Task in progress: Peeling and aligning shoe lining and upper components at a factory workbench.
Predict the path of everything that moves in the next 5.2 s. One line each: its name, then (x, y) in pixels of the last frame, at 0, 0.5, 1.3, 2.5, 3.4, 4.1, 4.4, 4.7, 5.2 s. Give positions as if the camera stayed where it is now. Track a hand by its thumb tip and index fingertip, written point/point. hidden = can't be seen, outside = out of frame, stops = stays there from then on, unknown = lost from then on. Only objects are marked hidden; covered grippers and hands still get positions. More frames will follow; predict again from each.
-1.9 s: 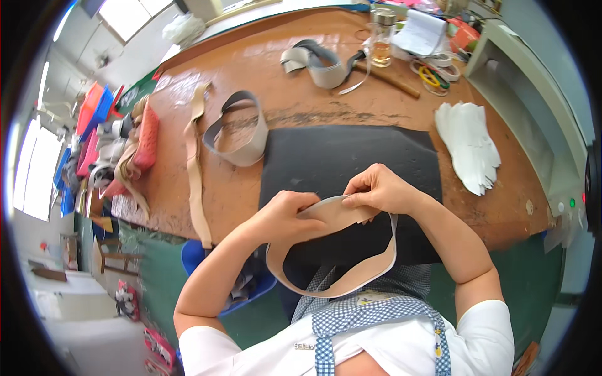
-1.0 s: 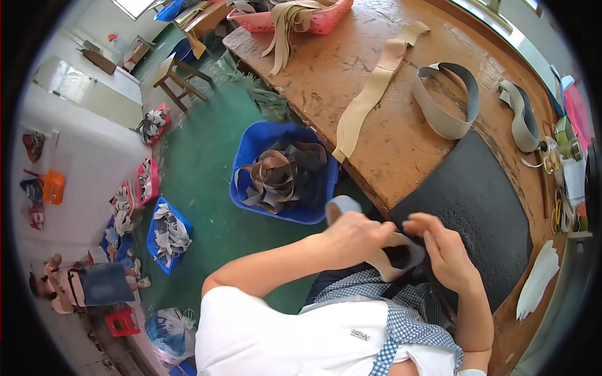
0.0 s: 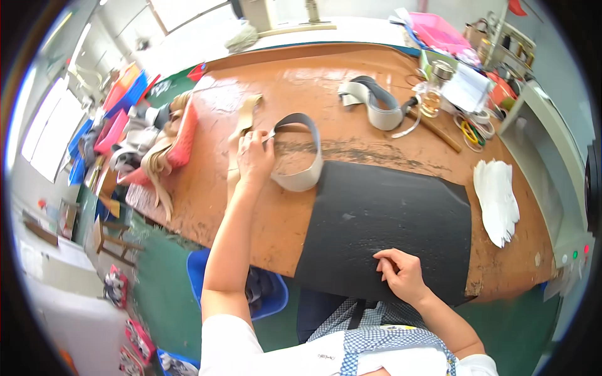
grey shoe upper loop: (297, 155) (307, 131) (332, 169) stops
stack of white cut pieces: (496, 201) (496, 201) (490, 194) (529, 163) (480, 224) (483, 193) stops
white notched stiffener piece: hidden hidden hidden hidden (478, 230) (561, 225) (528, 201) (522, 161) (532, 158)
left hand: (269, 139)/(264, 135) (306, 135)/(304, 124) (466, 180)/(449, 164) (490, 129)/(486, 153) (462, 201)/(471, 213) (446, 153)/(446, 141) (468, 195)/(474, 188) (456, 201)/(462, 192) (460, 208)/(467, 197)
right hand: (383, 261)/(377, 258) (439, 237)/(435, 234) (484, 218)/(490, 213) (554, 179)/(556, 170) (470, 230)/(482, 213) unknown

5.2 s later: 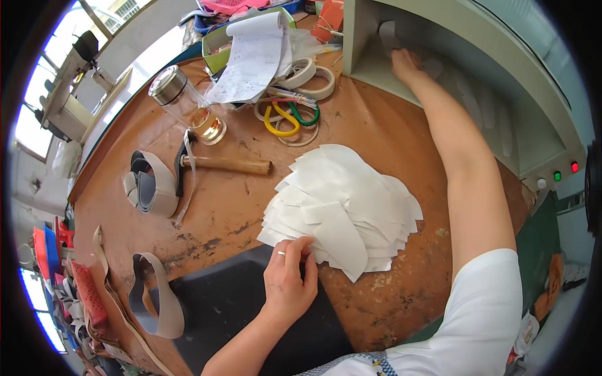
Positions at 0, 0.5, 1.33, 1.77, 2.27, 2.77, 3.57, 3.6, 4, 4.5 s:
white notched stiffener piece: (468, 99) (468, 99) (468, 99) (468, 99) (468, 96) (461, 91) (436, 152) (405, 212) outside outside
left hand: (308, 257)/(309, 241) (308, 258)/(309, 242) (301, 253)/(303, 240) (304, 252)/(305, 241) (301, 250)/(301, 242) (300, 248)/(300, 240) (303, 256)/(286, 253) (297, 268)/(273, 268) outside (169, 375)/(182, 358)
right hand: (395, 62)/(394, 60) (392, 57)/(393, 58) (470, 130)/(473, 128) (474, 124)/(475, 122) (469, 125)/(472, 122) (467, 117)/(466, 115) (483, 110)/(478, 108) (479, 147)/(470, 138) outside outside/(211, 375)

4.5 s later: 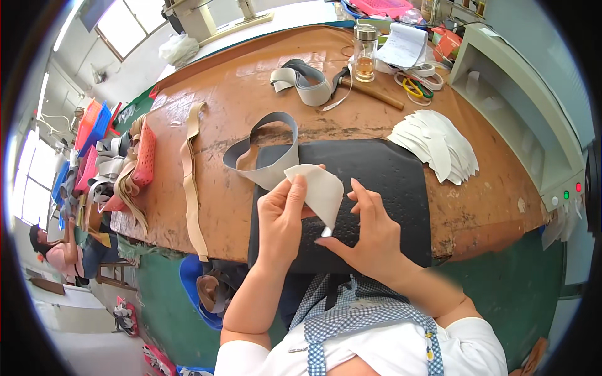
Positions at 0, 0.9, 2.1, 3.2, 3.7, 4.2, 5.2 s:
grey shoe upper loop: (263, 153) (264, 151) (285, 172) (272, 179) (269, 186) (269, 191) (275, 194)
white notched stiffener piece: (320, 193) (347, 205) (332, 191) (307, 195) (305, 207) (306, 219) (305, 220)
left hand: (302, 177)/(320, 173) (281, 172)/(269, 158) (305, 202)/(314, 192) (296, 221)/(296, 205) (302, 226)/(298, 207) (305, 236)/(303, 213) (299, 234)/(300, 230)
right hand: (334, 222)/(353, 186) (350, 197)/(339, 192) (328, 202)/(332, 181) (313, 196)/(314, 183) (308, 197)/(312, 180) (316, 216)/(320, 203) (304, 196)/(313, 172)

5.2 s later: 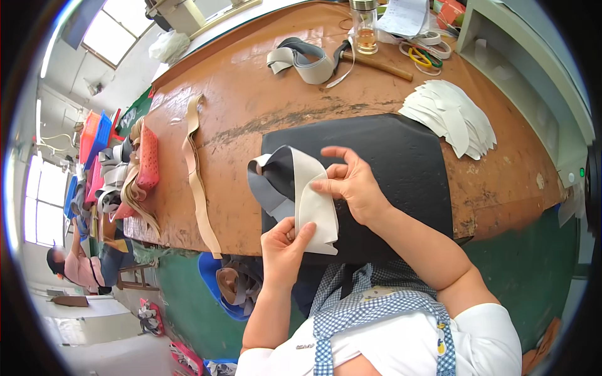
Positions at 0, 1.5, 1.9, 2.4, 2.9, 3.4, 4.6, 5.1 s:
grey shoe upper loop: (284, 183) (352, 161) (352, 167) (354, 164) (354, 158) (355, 168) (307, 159) (309, 162)
white notched stiffener piece: (318, 209) (347, 213) (363, 229) (339, 195) (346, 198) (355, 212) (329, 171) (319, 180)
left hand: (312, 224)/(313, 220) (342, 206)/(330, 207) (373, 233)/(361, 234) (345, 188)/(331, 168) (350, 190)/(341, 176) (352, 195)/(352, 177) (332, 190)/(324, 169) (311, 187)/(309, 174)
right hand: (315, 183)/(322, 155) (356, 178)/(344, 181) (348, 163)/(339, 178) (348, 218)/(340, 203) (351, 215)/(342, 205) (371, 224)/(356, 208) (330, 160)/(330, 160) (325, 173)/(322, 174)

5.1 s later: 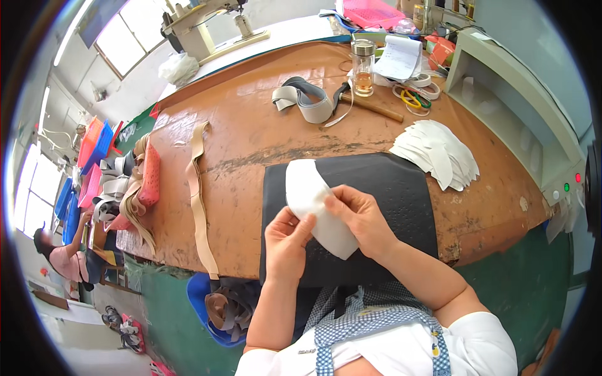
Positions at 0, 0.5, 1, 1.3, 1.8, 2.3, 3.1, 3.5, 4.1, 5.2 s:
grey shoe upper loop: (310, 193) (312, 214) (325, 249) (295, 195) (356, 167) (334, 169) stops
white notched stiffener piece: (319, 209) (316, 223) (296, 213) hidden hidden hidden hidden hidden hidden hidden
tan lining strip: (197, 199) (197, 199) (197, 199) (197, 199) (189, 165) (238, 211) (277, 221) (314, 245) (335, 243) (407, 202)
bunch of tan lining strips: hidden hidden hidden hidden (189, 147) (220, 199) (220, 214) (217, 199) (228, 197) (228, 197)
left hand: (312, 214)/(310, 204) (326, 259)/(333, 220) (258, 237)/(264, 212) (258, 228)/(240, 186) (207, 185)/(193, 180) (222, 204)/(222, 204) (198, 207)/(197, 210) (189, 178)/(180, 177) (355, 265)/(352, 249) (367, 225)/(368, 217)
right hand: (326, 202)/(322, 204) (391, 204)/(379, 203) (373, 246)/(357, 248) (347, 165)/(339, 164) (364, 131)/(355, 120) (301, 207)/(290, 204) (294, 221)/(291, 208) (383, 281)/(362, 260) (366, 254)/(358, 257) (419, 226)/(408, 214)

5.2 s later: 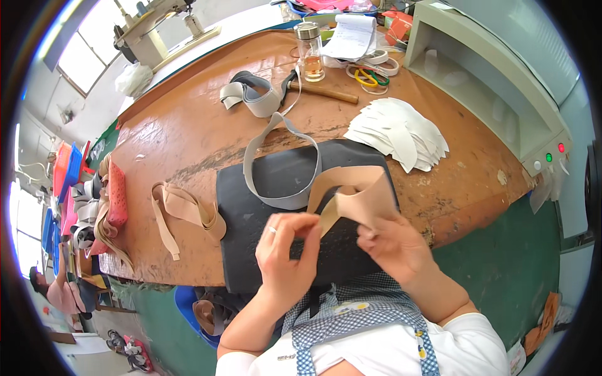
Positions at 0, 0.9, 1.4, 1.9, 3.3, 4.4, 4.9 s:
grey shoe upper loop: (281, 166) (281, 166) (281, 166) (275, 201) (287, 206) (298, 213) (304, 213)
tan lining strip: (357, 196) (366, 198) (376, 246) (310, 246) (301, 261) stops
left hand: (314, 227)/(312, 219) (343, 221)/(346, 223) (296, 199)/(291, 183) (280, 232)/(276, 224) (279, 235)/(276, 228) (284, 254)/(279, 246) (289, 256)/(286, 252)
right hand: (374, 222)/(362, 207) (351, 227)/(348, 213) (406, 284)/(381, 255) (299, 209)/(288, 199) (302, 224)/(302, 208) (317, 233)/(294, 215) (307, 221)/(305, 200)

